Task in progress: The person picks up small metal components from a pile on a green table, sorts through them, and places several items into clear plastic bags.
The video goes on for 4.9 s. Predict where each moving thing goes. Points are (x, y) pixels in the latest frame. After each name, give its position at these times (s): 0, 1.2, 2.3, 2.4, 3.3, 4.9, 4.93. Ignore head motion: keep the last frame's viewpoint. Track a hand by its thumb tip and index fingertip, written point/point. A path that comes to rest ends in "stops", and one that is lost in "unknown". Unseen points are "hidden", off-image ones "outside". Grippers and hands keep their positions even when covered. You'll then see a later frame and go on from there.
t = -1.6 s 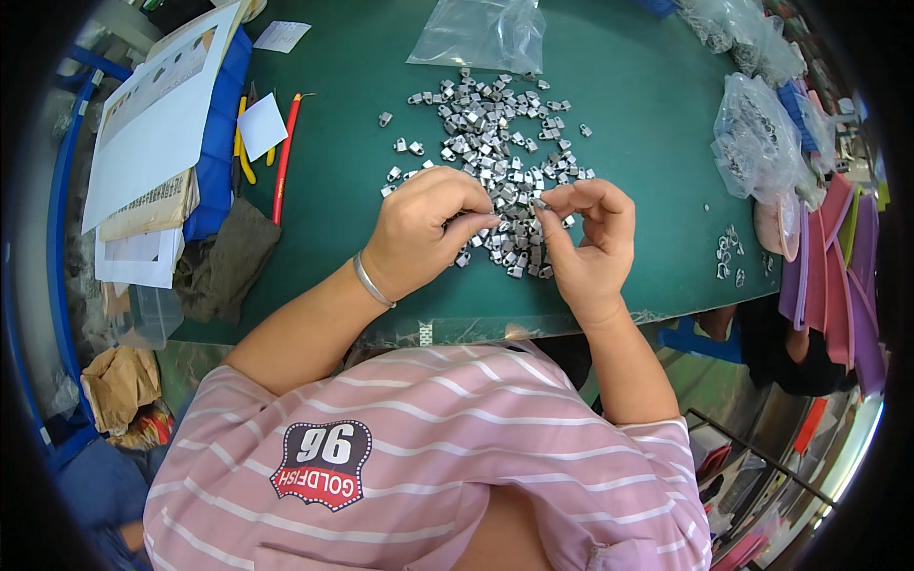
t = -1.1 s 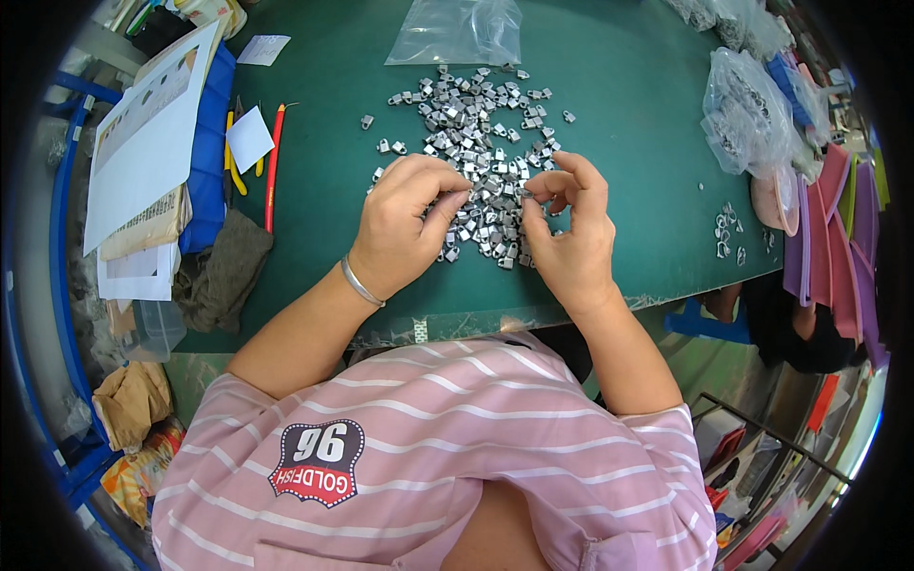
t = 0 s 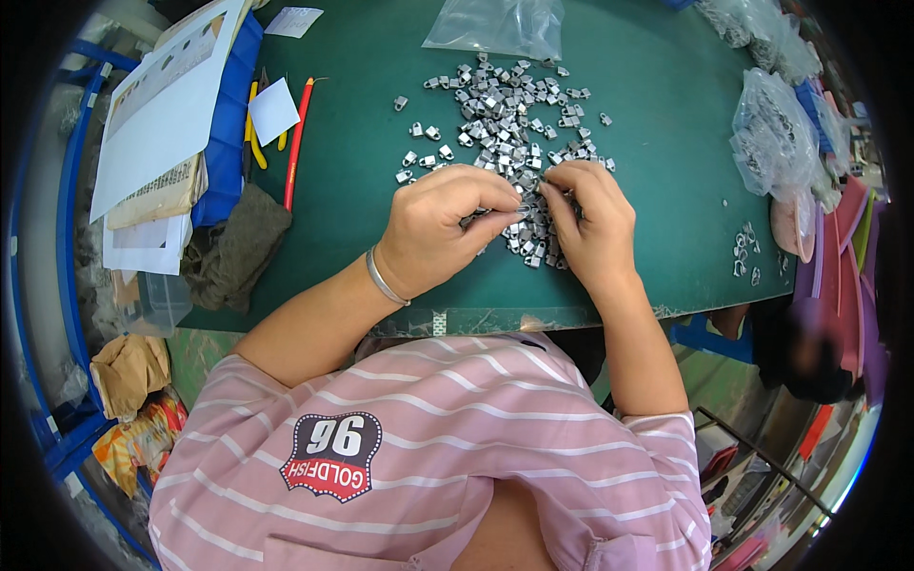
small silver metal component: hidden hidden (505, 187) (519, 205) (498, 256) (504, 165) (522, 129)
small silver metal component: hidden (509, 191) (496, 189) (502, 202) hidden (418, 256) (417, 249)
left hand: (510, 214)/(510, 201) (497, 202)/(504, 179) (485, 188)/(498, 172) (487, 208)/(496, 186) (483, 263)/(483, 237) (407, 241)/(435, 227) (407, 235)/(436, 220)
right hand: (550, 190)/(554, 178) (566, 130)/(571, 111) (511, 197)/(518, 178) (518, 216)/(531, 198) (513, 250)/(518, 244) (522, 157)/(518, 142) (528, 139)/(528, 119)

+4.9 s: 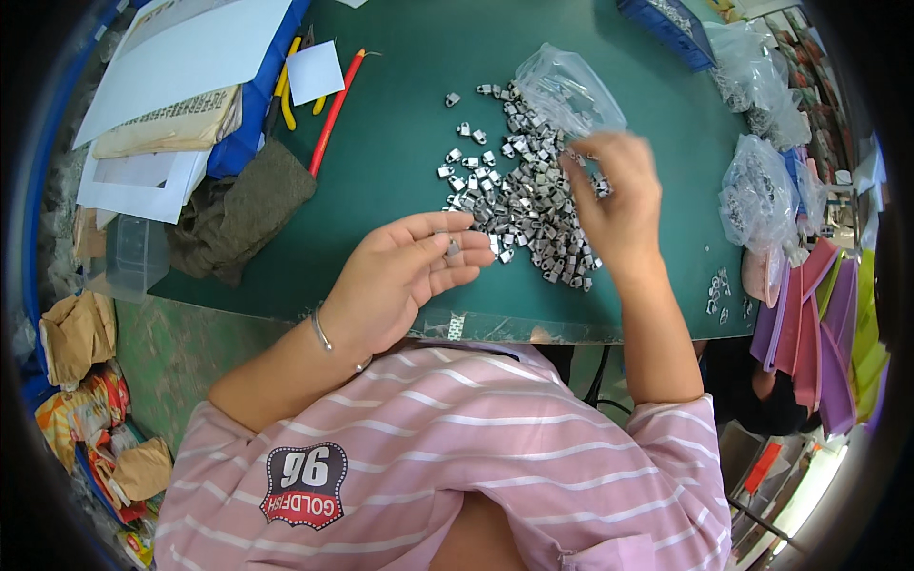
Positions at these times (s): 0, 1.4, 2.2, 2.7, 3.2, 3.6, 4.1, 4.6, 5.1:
small clear plastic bag: (570, 93) (570, 93) (570, 93) (570, 93) (584, 56) (581, 57) (610, 83) (610, 93) (615, 97)
pile of small metal components: (526, 193) (526, 193) (529, 194) (547, 203) (537, 204) stops
left hand: (448, 230)/(474, 221) (498, 94)/(495, 69) (518, 146)/(525, 105) (545, 193)/(550, 182) (553, 98)/(532, 65) (569, 46)/(557, 33) (557, 120)/(567, 112) (553, 112)/(547, 108) (591, 84)/(572, 78)
right hand: (571, 163)/(578, 145) (635, 177)/(634, 165) (609, 192)/(615, 164) (586, 154)/(584, 139) (612, 96)/(610, 85) (625, 105)/(651, 89) (624, 124)/(636, 118) (635, 144)/(647, 140) (619, 154)/(621, 148)

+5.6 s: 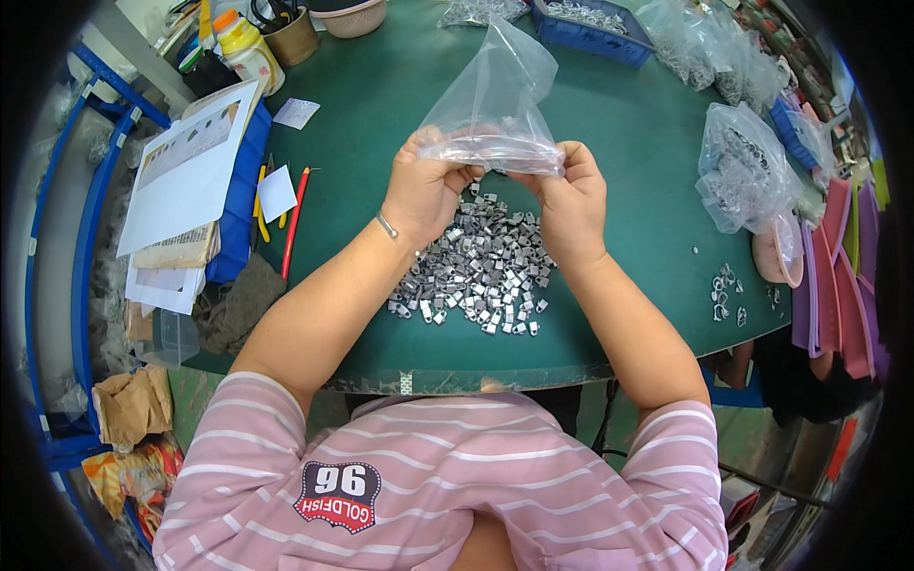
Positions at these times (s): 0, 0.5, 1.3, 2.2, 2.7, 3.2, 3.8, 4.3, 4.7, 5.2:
small clear plastic bag: (494, 110) (490, 112) (483, 114) (426, 75) (359, 72) stops
left hand: (468, 146)/(457, 141) (450, 119)/(469, 123) (450, 114)/(468, 129) (420, 98)/(403, 95) (450, 138)/(437, 92) (480, 176)/(484, 154) (542, 197)/(545, 183) (621, 199)/(622, 191) (704, 383)/(710, 376) (652, 349)/(657, 333)
right hand: (536, 155)/(540, 151) (535, 120)/(522, 120) (504, 127)/(498, 132) (533, 167)/(529, 147) (724, 168)/(762, 161) (722, 197)/(738, 197) (619, 357)/(632, 324) (603, 351)/(622, 322) (606, 349)/(615, 334) outside

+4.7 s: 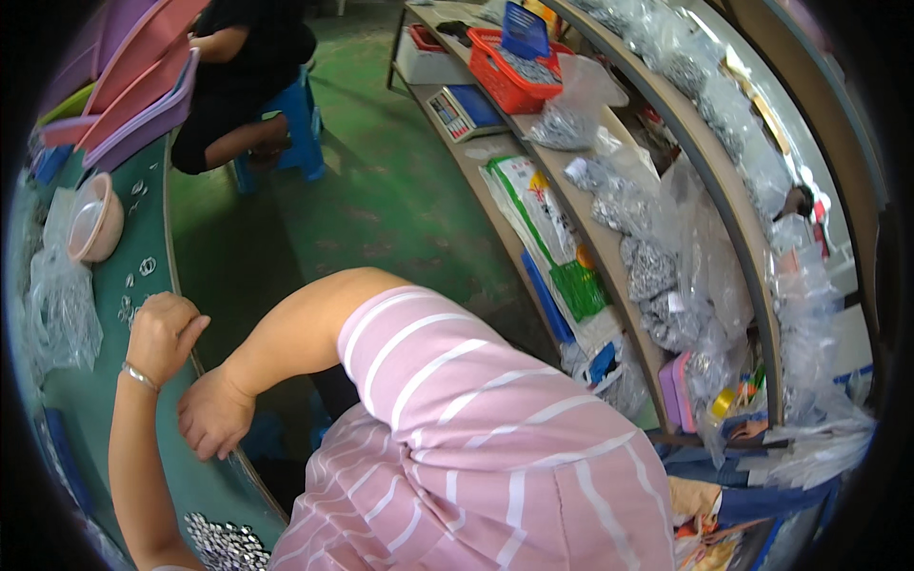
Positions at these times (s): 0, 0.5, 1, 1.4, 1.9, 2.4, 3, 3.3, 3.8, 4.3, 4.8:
large crumpled clear plastic bag: (671, 207) (671, 207) (684, 246) (259, 194) (295, 197) (323, 229) (289, 244) (301, 251) (284, 238) (288, 238) (326, 256)
flat rectangular clear plastic bag: hidden hidden hidden hidden hidden hidden hidden hidden (713, 291) (711, 300) (626, 225)
left hand: (200, 328)/(191, 327) (223, 352)/(208, 356) (219, 355)/(204, 359) (237, 338)/(222, 318) (181, 282)/(184, 287) (253, 252)/(276, 248) (225, 237)/(249, 229) (210, 256)/(230, 242) (200, 255)/(212, 243) (203, 251)/(216, 240) (269, 230)/(291, 225)
right hand: (227, 459)/(214, 450) (613, 215)/(640, 210) (644, 263)/(649, 262) (360, 177)/(355, 178) (394, 178)/(378, 174) (320, 229)/(321, 226) (298, 297)/(297, 225) (527, 261)/(531, 258) (731, 358)/(742, 357) (724, 338)/(741, 343) (558, 287)/(573, 251)

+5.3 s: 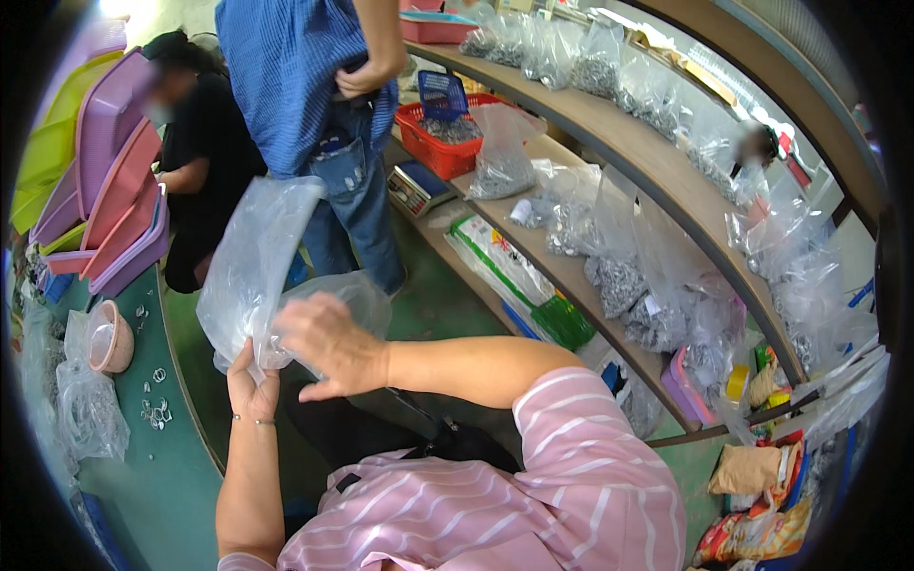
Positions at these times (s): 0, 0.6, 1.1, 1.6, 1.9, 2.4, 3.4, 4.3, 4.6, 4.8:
large crumpled clear plastic bag: (336, 314) (549, 277) (689, 257) (666, 257) (666, 256) (648, 230) stops
flat rectangular clear plastic bag: (254, 264) (338, 277) (330, 308) (311, 332) (303, 331) (335, 329) (248, 338) (221, 405) (193, 395) (178, 417)
left hand: (246, 336)/(256, 323) (280, 338)/(292, 319) (285, 346)/(296, 332) (269, 364)/(278, 351) (264, 363)/(272, 346) (275, 375)/(284, 347) (206, 377)/(215, 370) (200, 427)/(188, 420) (155, 431)/(160, 435) (154, 441)/(151, 438)
right hand: (311, 387)/(286, 334) (609, 293)/(610, 274) (681, 298)/(697, 274) (681, 286)/(690, 292) (676, 278)/(698, 271) (403, 290)/(387, 306) (276, 355)/(282, 355) (186, 378)/(188, 380) (212, 425)/(205, 417) (211, 408)/(210, 404)

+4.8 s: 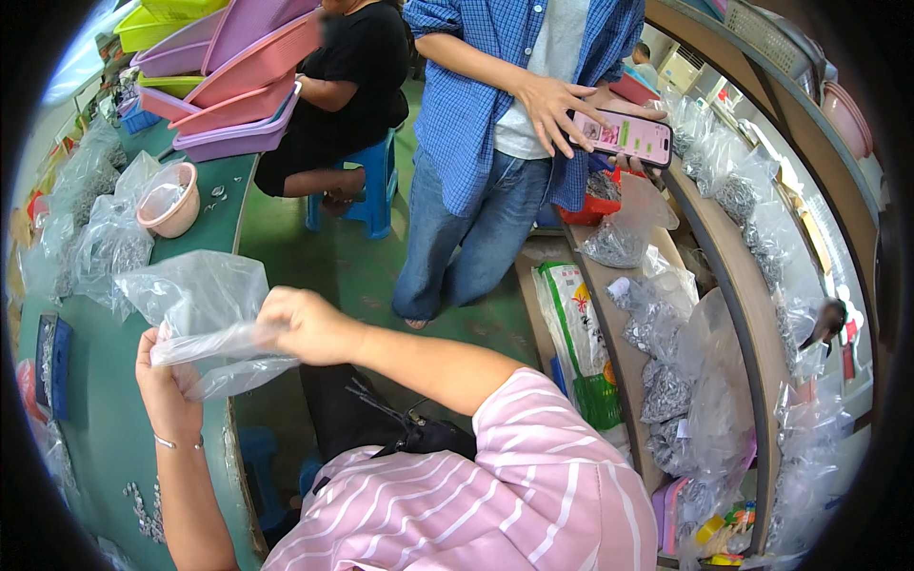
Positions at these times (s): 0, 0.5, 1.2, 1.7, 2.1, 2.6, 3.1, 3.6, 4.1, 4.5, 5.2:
flat rectangular clear plastic bag: (210, 321) (226, 407) (236, 372) (285, 336) (299, 341) (295, 353) (294, 360) (293, 362) (296, 364) (281, 331) (273, 333)
left hand: (173, 337)/(171, 332) (147, 424)/(166, 386) (216, 405)/(186, 365) (268, 377)/(245, 339) (280, 382)/(267, 340) (280, 395)/(267, 353) (283, 399)/(269, 360) (281, 400)/(270, 363) (277, 392)/(269, 363) (255, 361)/(256, 362) (245, 343)/(252, 348)
right hand: (259, 338)/(258, 332) (244, 337)/(223, 354) (248, 326)/(236, 346) (298, 314)/(287, 330) (304, 334)/(298, 342) (293, 354)/(290, 358) (289, 359)/(288, 364) (287, 362)/(286, 368) (287, 362)/(289, 361) (287, 418)/(273, 409) (289, 375)/(275, 355)

